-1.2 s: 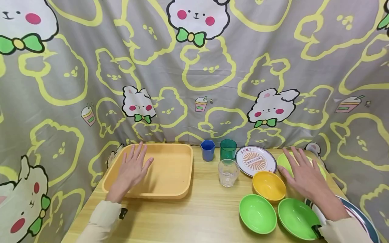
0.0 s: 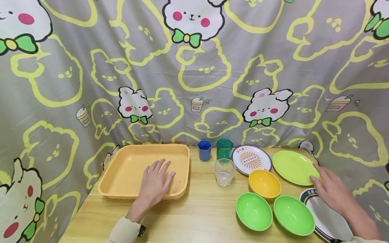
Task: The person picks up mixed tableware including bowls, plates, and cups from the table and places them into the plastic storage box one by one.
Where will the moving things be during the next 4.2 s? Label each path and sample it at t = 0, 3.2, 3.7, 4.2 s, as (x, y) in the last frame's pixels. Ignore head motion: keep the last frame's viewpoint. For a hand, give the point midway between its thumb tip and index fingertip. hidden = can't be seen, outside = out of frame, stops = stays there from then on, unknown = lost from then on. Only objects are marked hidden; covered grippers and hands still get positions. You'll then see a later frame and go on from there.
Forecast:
white plate with dark teal rim: (331, 216) hidden hidden (334, 186)
left hand: (172, 168) (182, 186) stops

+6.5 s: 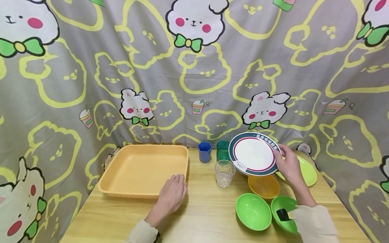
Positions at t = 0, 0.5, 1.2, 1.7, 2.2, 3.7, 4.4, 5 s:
white plate with dark teal rim: (255, 154) (246, 155) (233, 157) (224, 156) (221, 156) (214, 160) (212, 161) (206, 158)
left hand: (184, 185) (184, 185) (184, 185) (184, 184) (187, 171) (195, 155) (193, 156) (186, 154)
right hand: (279, 148) (269, 150) (255, 150) (246, 150) (242, 151) (235, 154) (232, 155) (231, 155)

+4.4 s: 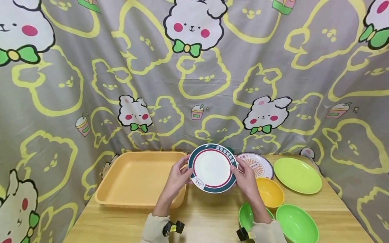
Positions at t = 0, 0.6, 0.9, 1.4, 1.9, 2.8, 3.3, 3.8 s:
white plate with dark teal rim: (213, 168) (207, 165) (198, 163) (182, 164) (172, 165) (150, 170) (144, 173) (141, 175)
left hand: (193, 163) (186, 161) (178, 161) (162, 162) (151, 162) (129, 168) (124, 171) (121, 173)
right hand: (234, 162) (232, 162) (231, 164) (233, 164) (235, 167) (247, 171) (256, 168) (266, 163)

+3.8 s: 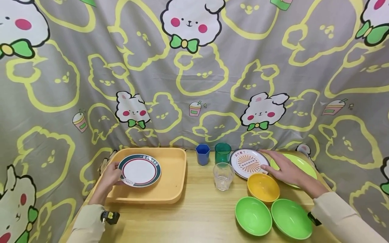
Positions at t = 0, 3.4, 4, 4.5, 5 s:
lime green plate: (295, 169) hidden hidden (297, 167) (297, 159)
left hand: (119, 169) (117, 168) (123, 163) (130, 160) (133, 156)

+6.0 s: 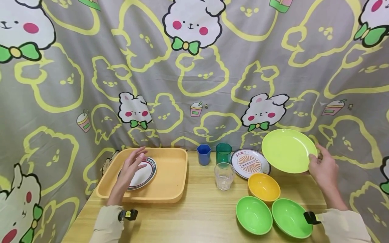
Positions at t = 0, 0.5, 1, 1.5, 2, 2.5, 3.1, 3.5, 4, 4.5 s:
lime green plate: (289, 151) (285, 150) (281, 148) (271, 148) (264, 147) (254, 149) (244, 151) (239, 151) (229, 155) (223, 158)
left hand: (143, 152) (145, 150) (150, 149) (158, 146) (165, 144) (174, 145) (184, 146) (188, 148) (194, 150) (199, 153)
right hand: (318, 149) (312, 149) (308, 147) (298, 146) (289, 145) (278, 146) (268, 148) (262, 149) (252, 151) (246, 153)

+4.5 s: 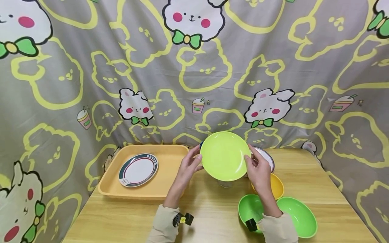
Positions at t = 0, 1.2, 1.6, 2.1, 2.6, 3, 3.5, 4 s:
lime green plate: (226, 156) (220, 159) (218, 160) (210, 162) (189, 161) (170, 159) (152, 159) (139, 164)
left hand: (201, 151) (201, 157) (200, 157) (191, 158) (171, 157) (151, 155) (134, 157) (118, 160)
right hand: (249, 151) (242, 154) (240, 154) (236, 154) (240, 151) (248, 152) (253, 152) (258, 154)

